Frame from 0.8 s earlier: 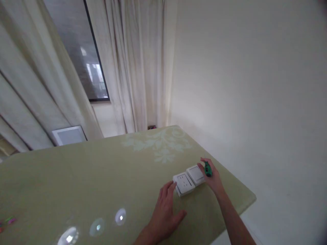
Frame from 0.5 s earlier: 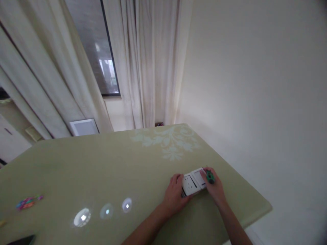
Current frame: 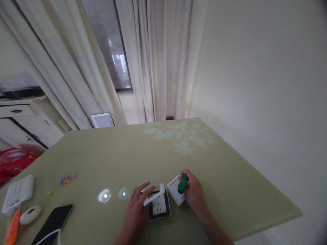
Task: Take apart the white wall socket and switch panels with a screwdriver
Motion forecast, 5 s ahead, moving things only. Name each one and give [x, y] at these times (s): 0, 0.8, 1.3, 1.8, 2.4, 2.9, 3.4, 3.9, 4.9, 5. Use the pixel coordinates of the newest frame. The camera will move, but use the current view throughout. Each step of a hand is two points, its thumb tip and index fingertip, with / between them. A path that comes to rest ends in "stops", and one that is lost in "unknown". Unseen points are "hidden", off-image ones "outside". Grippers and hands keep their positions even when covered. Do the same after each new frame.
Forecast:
green-handled screwdriver: [183, 183] [181, 197] [170, 175] [162, 171] [186, 181] [226, 223] [214, 220] [172, 169] [164, 176] [164, 176]
white wall socket: [159, 206] [159, 205] [163, 211] [158, 213] [157, 203] stops
white switch panel: [177, 190] [176, 191] [175, 194] [175, 194] [184, 176] stops
white square cover frame: [154, 196] [138, 173] stops
white square cover frame: [176, 189] [175, 188] [166, 168] [155, 167] stops
left hand: [143, 199]/[152, 189] [149, 198]/[153, 181] [163, 222]/[160, 195] [159, 223]/[156, 201] [158, 211]/[152, 186] unknown
right hand: [181, 178]/[179, 177] [175, 199]/[176, 183] [167, 178]/[167, 165] [156, 175]/[161, 166] [180, 179]/[184, 170] [213, 207]/[215, 212] [206, 211]/[200, 201] [166, 160]/[173, 155] [154, 177]/[163, 158] [154, 177]/[164, 158]

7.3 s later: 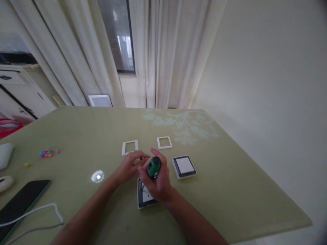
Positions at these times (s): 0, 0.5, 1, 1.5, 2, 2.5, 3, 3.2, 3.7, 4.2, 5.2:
green-handled screwdriver: [153, 169] [151, 172] [148, 174] [140, 171] [131, 161] [137, 159] [141, 155] [140, 154] [143, 153] [143, 157] [139, 154]
white wall socket: [147, 194] [146, 195] [147, 193] [148, 193] [146, 179] [154, 174] [153, 175] [152, 175] [151, 174] [150, 176] [148, 178]
left hand: [144, 161]/[147, 161] [148, 177]/[146, 177] [150, 177]/[148, 177] [134, 196]/[145, 182] [145, 183]/[151, 167] [150, 186]/[151, 170] [149, 187]/[149, 170] [149, 186]/[149, 166] [147, 186]/[148, 167] [145, 189]/[148, 167] [141, 192]/[146, 171]
right hand: [139, 171]/[150, 150] [138, 176]/[152, 158] [150, 181]/[146, 162] [137, 177]/[134, 161] [131, 163]/[118, 155] [137, 157]/[122, 153] [131, 162]/[133, 152] [132, 160]/[132, 149] [134, 159]/[135, 145] [137, 163]/[132, 153] [133, 158]/[132, 152]

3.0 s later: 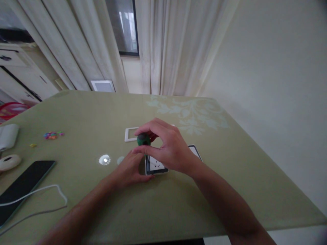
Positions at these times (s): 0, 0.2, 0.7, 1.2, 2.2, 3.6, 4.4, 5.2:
white wall socket: [156, 163] [156, 162] [155, 161] [154, 163] [151, 165] [152, 168] stops
left hand: [152, 173]/[152, 158] [152, 173]/[153, 154] [151, 173]/[152, 154] [148, 175]/[152, 155] [144, 178]/[149, 158] [142, 161]/[144, 160] [143, 160]/[140, 163] [146, 160]/[143, 160]
right hand: [133, 148]/[136, 137] [134, 146]/[133, 134] [137, 145]/[137, 130] [140, 150]/[135, 139] [135, 144]/[134, 138] [134, 145]/[128, 132] [132, 151]/[122, 130] [131, 150]/[121, 132]

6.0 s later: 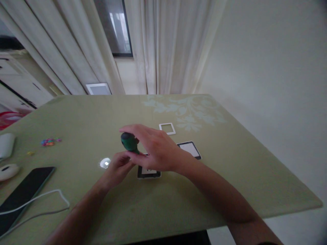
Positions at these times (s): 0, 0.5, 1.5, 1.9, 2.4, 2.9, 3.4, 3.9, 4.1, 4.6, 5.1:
green-handled screwdriver: [130, 144] [126, 147] [147, 132] [152, 135] [148, 138] [155, 138] [156, 138] [154, 137] [151, 139] [153, 139] [149, 140]
white wall socket: [149, 168] [147, 167] [143, 160] [143, 161] [144, 163] stops
left hand: [143, 160]/[138, 165] [142, 159]/[135, 157] [145, 171]/[147, 149] [146, 171]/[147, 149] [145, 174]/[148, 152] stops
right hand: [127, 154]/[118, 134] [123, 157]/[117, 138] [147, 137]/[138, 120] [139, 138]/[144, 127] [135, 140]/[141, 137] [145, 134]/[153, 135] [143, 134]/[155, 134] [141, 138]/[151, 134] [139, 139]/[145, 137] [145, 137]/[145, 134] [138, 144]/[142, 143]

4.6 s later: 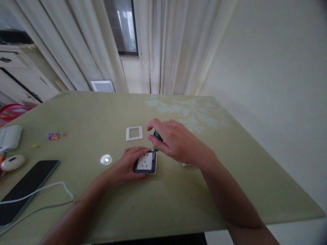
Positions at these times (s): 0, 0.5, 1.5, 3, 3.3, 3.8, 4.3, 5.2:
green-handled screwdriver: [157, 138] [153, 140] [155, 144] [157, 139] [155, 136] [156, 140] [160, 139] [167, 139]
white wall socket: [145, 162] [146, 163] [145, 163] [146, 163] [146, 161] [148, 162] [155, 162] [154, 162]
left hand: [146, 174]/[151, 151] [145, 174]/[151, 151] [145, 174]/[151, 153] [145, 174]/[152, 151] [147, 173]/[152, 150] [149, 173]/[154, 151] [153, 174]/[160, 152] [152, 173]/[159, 155]
right hand: [149, 136]/[149, 133] [142, 142]/[146, 142] [144, 144]/[146, 142] [145, 139]/[154, 138] [149, 136]/[145, 129] [149, 143]/[146, 140] [153, 138]/[156, 136] [159, 137]/[161, 138]

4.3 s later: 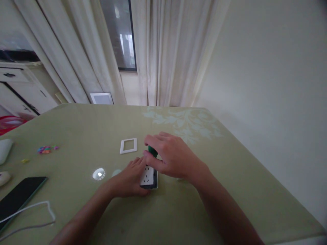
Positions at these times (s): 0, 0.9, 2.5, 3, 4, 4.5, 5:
green-handled screwdriver: [152, 152] [159, 152] [148, 164] [151, 162] [151, 160] [153, 154] [151, 157]
white wall socket: [148, 176] [148, 177] [145, 184] stops
left hand: [146, 190]/[154, 165] [145, 189]/[153, 168] [151, 173]/[147, 178] [151, 173]/[148, 178] [152, 170]/[145, 175] [148, 171]/[152, 174] [152, 171]/[151, 176]
right hand: [145, 152]/[148, 149] [150, 151]/[153, 152] [140, 167]/[132, 161] [140, 167]/[134, 159] [140, 166]/[135, 152] [146, 157]/[140, 145] [143, 158]/[138, 151]

